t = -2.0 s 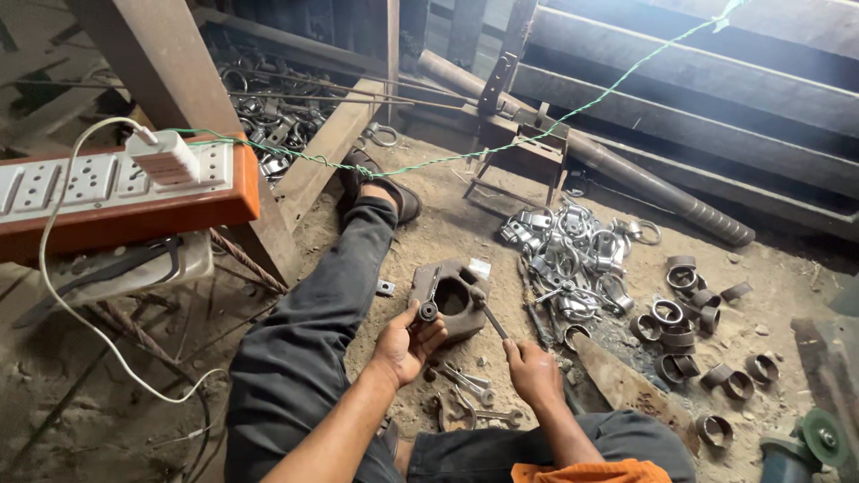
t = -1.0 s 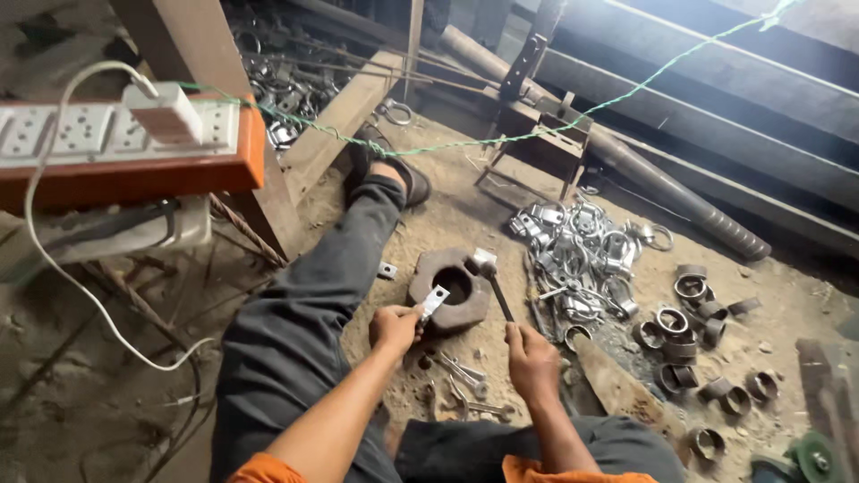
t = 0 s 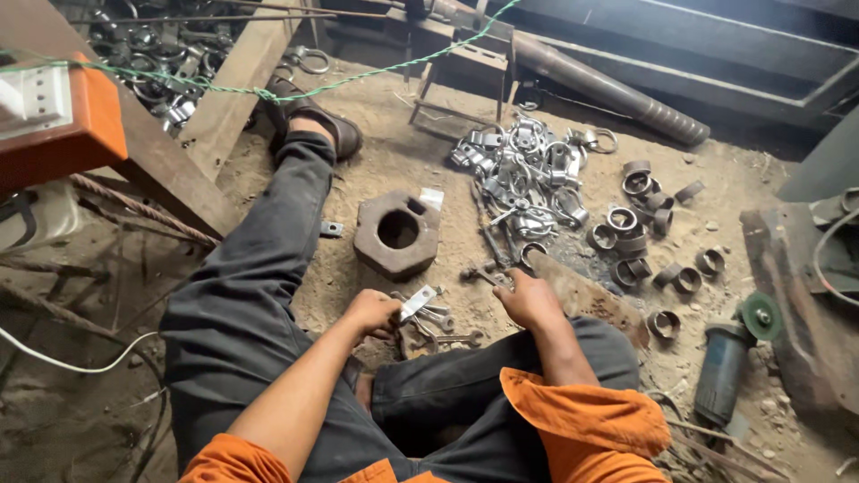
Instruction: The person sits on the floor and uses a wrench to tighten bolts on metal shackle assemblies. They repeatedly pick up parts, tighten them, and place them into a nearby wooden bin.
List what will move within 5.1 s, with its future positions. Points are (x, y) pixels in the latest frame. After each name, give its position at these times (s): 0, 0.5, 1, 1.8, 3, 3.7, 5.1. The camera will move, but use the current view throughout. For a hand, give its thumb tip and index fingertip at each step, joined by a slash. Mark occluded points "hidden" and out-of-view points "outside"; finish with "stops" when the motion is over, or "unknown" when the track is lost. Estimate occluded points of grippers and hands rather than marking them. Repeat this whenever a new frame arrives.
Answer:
metal hammer: (505, 286) (517, 295) (517, 295) (498, 278) (529, 298) (507, 268) (505, 260)
flat metal bracket with hole and rolled end: (417, 302) (387, 315) (395, 327) stops
steel shackle ring: hidden hidden (420, 306) (426, 264) (445, 253) (410, 230) (410, 235)
left hand: (404, 304)/(401, 316) (382, 312)/(361, 307) (389, 294)/(381, 291) (405, 260)/(415, 267) (430, 276)/(430, 270) (395, 228)/(397, 229) (395, 227)/(396, 233)
right hand: (497, 289)/(510, 271) (452, 318)/(458, 309) (430, 333)/(439, 329) (493, 258)/(497, 257) (455, 258)/(445, 268) (511, 277)/(515, 274) (496, 256)/(492, 272)

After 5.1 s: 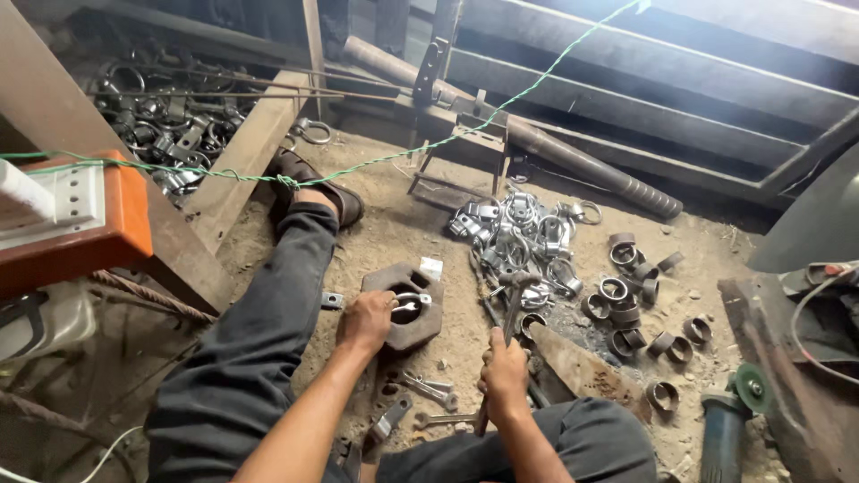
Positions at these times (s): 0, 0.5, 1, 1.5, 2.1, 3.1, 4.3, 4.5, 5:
metal hammer: (507, 333) (494, 335) (505, 335) (601, 310) (495, 316) hidden (502, 373) stops
flat metal bracket with hole and rolled end: (389, 420) (389, 420) (389, 420) (389, 420) (389, 420) (386, 412) (407, 325) (411, 327) (407, 314)
steel shackle ring: (407, 303) (442, 331) (427, 308) (419, 297) (411, 292) (453, 321) (449, 383) (447, 384) (422, 371)
left hand: (391, 295)/(391, 301) (432, 326)/(431, 314) (415, 310)/(415, 312) (407, 294)/(410, 290) (402, 291)/(401, 290) (406, 390)/(393, 377) (410, 339)/(427, 323) (416, 341)/(435, 328) (411, 327)/(418, 317)
right hand: (496, 327)/(492, 343) (470, 330)/(471, 327) (494, 324)/(492, 335) (583, 333)/(548, 324) (490, 320)/(484, 334) (472, 324)/(462, 322) (465, 348)/(446, 363) (465, 349)/(445, 364) (444, 353)/(426, 358)

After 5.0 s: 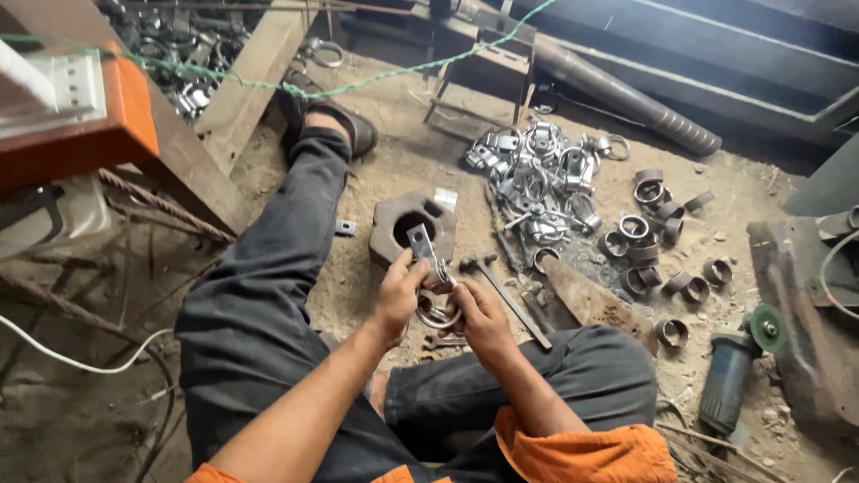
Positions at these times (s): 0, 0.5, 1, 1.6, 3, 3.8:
flat metal bracket with hole and rolled end: (424, 251) (406, 245) (413, 233) (407, 231) (440, 251) (437, 245)
steel shackle ring: (438, 305) (418, 286) (405, 266) (414, 273) (447, 305) (443, 304)
silver bolt: hidden hidden hidden (454, 292) (474, 273) (471, 270)
left hand: (428, 262)/(435, 254) (401, 253)/(405, 238) (403, 241)/(411, 228) (401, 243)/(414, 232) (449, 281)/(446, 250) (445, 272)/(438, 239)
right hand: (460, 288)/(442, 293) (481, 283)/(470, 280) (464, 314)/(464, 309) (465, 291)/(469, 287) (492, 273)/(489, 265) (490, 273)/(489, 264)

